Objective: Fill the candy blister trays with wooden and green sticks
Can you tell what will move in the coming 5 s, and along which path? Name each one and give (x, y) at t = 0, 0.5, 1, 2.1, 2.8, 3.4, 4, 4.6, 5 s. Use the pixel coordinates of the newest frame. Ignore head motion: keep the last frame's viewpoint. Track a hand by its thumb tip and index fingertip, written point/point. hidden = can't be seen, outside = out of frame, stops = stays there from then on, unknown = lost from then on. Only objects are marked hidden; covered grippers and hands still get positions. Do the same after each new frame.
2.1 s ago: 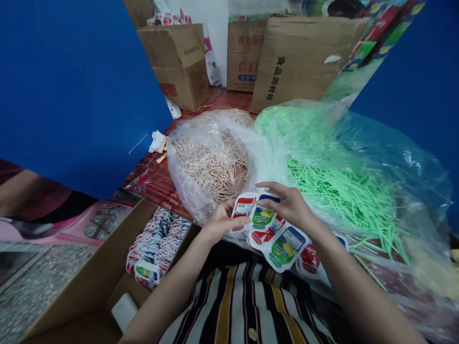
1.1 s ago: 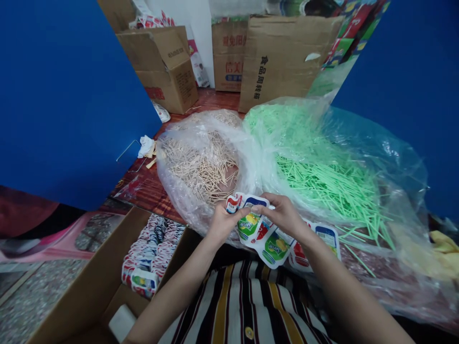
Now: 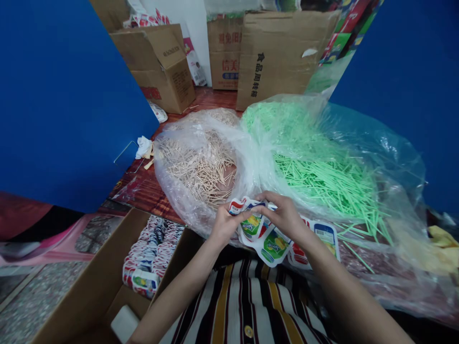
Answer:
red and green candy tray: (246, 218) (248, 218) (249, 219) (258, 221) (256, 223) (258, 223) (262, 223) (258, 221) (257, 221)
bunch of green sticks: hidden hidden hidden hidden hidden (320, 180) (294, 192) (281, 197) hidden
left hand: (256, 211)/(251, 208) (257, 216)/(251, 213) (255, 219)/(252, 214) (263, 222)/(260, 215) (262, 222)/(260, 215) (265, 221)/(261, 213) (269, 221)/(264, 213) (264, 217)/(260, 210) (262, 214)/(260, 210)
right hand: (254, 208)/(255, 200) (261, 216)/(258, 212) (291, 200)/(285, 192) (351, 166)/(358, 176) (326, 185)/(328, 193) (319, 173)/(322, 182) (298, 189)/(293, 188) (274, 202)/(268, 196) (274, 210)/(264, 197)

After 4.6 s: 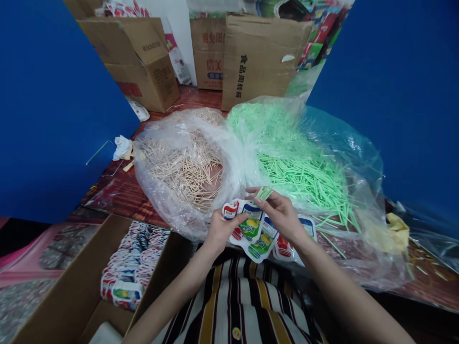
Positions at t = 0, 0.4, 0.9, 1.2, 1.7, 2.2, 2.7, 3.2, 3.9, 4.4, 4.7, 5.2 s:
red and green candy tray: (242, 219) (240, 220) (239, 221) (246, 214) (249, 216) (300, 241) (307, 241) (271, 232) stops
red and green candy tray: (254, 237) (254, 237) (254, 237) (254, 237) (254, 237) (254, 237) (251, 229) (250, 228) (250, 237) (220, 224) (213, 222) (215, 225)
left hand: (249, 214)/(245, 208) (246, 212)/(245, 209) (246, 211)/(243, 210) (247, 210)/(244, 206) (246, 215)/(242, 212) (283, 239)/(280, 235) (251, 223)/(243, 211) (247, 216)/(239, 202) (242, 216)/(239, 228) (209, 214)/(209, 220) (200, 213)/(200, 220) (201, 214)/(204, 220)
right hand: (257, 200)/(252, 194) (257, 207)/(247, 195) (251, 221)/(252, 209) (250, 217)/(250, 209) (254, 220)/(255, 213) (295, 242)/(292, 236) (310, 233)/(324, 223) (263, 215)/(263, 215) (246, 207)/(255, 216) (205, 175)/(210, 185) (197, 175)/(204, 172) (211, 184)/(213, 183)

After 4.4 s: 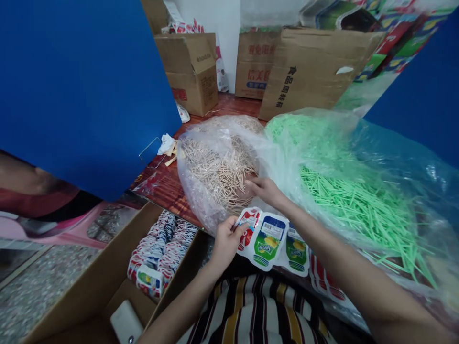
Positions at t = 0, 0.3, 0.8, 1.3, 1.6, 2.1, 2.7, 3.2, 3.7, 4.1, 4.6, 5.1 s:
bunch of wooden sticks: hidden hidden hidden hidden hidden (243, 186) (247, 180) (254, 182) (254, 189) (253, 190) hidden hidden
left hand: (250, 224)/(247, 229) (240, 220)/(239, 227) (240, 222)/(241, 228) (244, 223)/(244, 228) (244, 223)/(245, 228) (243, 223)/(244, 229) (240, 219)/(239, 225) (241, 217)/(240, 222) (245, 216)/(243, 222) (244, 216)/(242, 220) (246, 217)/(244, 218) (243, 225)/(241, 229)
right hand: (245, 183)/(247, 193) (232, 180)/(238, 178) (245, 191)/(246, 191) (239, 186)/(239, 184) (237, 187)/(240, 190) (235, 189)/(238, 189) (245, 178)/(244, 182) (251, 179)/(251, 182) (254, 181)/(253, 184) (250, 194)/(247, 196) (250, 223)/(243, 198) (247, 189)/(243, 187)

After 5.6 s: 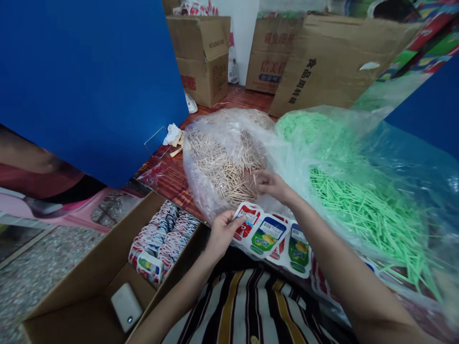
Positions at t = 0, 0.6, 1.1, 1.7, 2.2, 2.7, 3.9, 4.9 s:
red and green candy tray: (258, 230) (266, 236) (268, 237) (270, 244) (284, 248) (286, 238) (262, 254) (268, 248)
wooden stick: (255, 182) (275, 192) hidden hidden hidden hidden hidden hidden
wooden stick: hidden hidden hidden hidden hidden hidden (258, 189) (280, 207)
left hand: (246, 218)/(244, 220) (255, 221)/(252, 222) (257, 223)/(254, 223) (265, 227)/(260, 228) (283, 243)/(277, 240) (273, 242)/(281, 240) (249, 239)/(248, 239) (253, 233)/(252, 232)
right hand: (255, 188)/(250, 174) (269, 206)/(270, 192) (269, 225)/(258, 211) (275, 227)/(278, 236) (283, 228)/(278, 222) (312, 261)/(294, 254) (258, 190)/(256, 190) (277, 209)/(280, 206)

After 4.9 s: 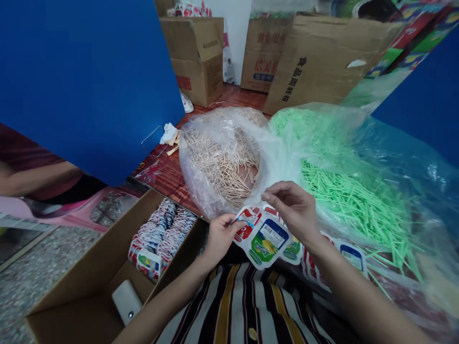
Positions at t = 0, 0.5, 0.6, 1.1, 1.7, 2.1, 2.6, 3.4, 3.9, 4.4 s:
red and green candy tray: (259, 236) (259, 245) (260, 245) (265, 244) (264, 229) (273, 229) (279, 229) (282, 230) stops
left hand: (245, 222)/(244, 222) (251, 227)/(248, 227) (250, 226)/(247, 227) (255, 226)/(251, 228) (266, 229)/(260, 220) (285, 225)/(278, 220) (288, 222)/(283, 217) (289, 225)/(285, 222) (290, 227)/(284, 228) (292, 229)/(286, 224)
right hand: (265, 197)/(268, 194) (262, 224)/(247, 207) (264, 225)/(250, 207) (272, 226)/(263, 204) (281, 219)/(279, 220) (286, 217)/(289, 225) (290, 222)/(291, 210) (291, 224)/(293, 224) (296, 230)/(297, 226) (331, 179)/(333, 184)

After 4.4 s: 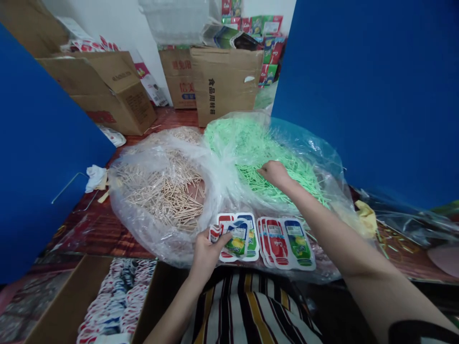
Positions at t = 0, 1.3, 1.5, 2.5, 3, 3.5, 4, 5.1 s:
red and green candy tray: (228, 237) (227, 236) (229, 236) (233, 234) (235, 235) (232, 233) (230, 233) (243, 236)
bunch of green sticks: hidden hidden hidden (255, 193) (248, 200) (244, 205) hidden hidden
left hand: (233, 232)/(230, 229) (231, 232)/(229, 228) (232, 232)/(229, 228) (237, 227)/(234, 222) (238, 227)/(235, 224) (237, 228)/(235, 224) (234, 227)/(232, 226) (245, 236)/(242, 230)
right hand: (258, 171)/(263, 174) (267, 172)/(264, 176) (275, 167)/(268, 170) (256, 189)/(250, 192) (246, 199)/(239, 202) (238, 213)/(232, 208) (241, 229)/(233, 213) (250, 237)/(249, 229)

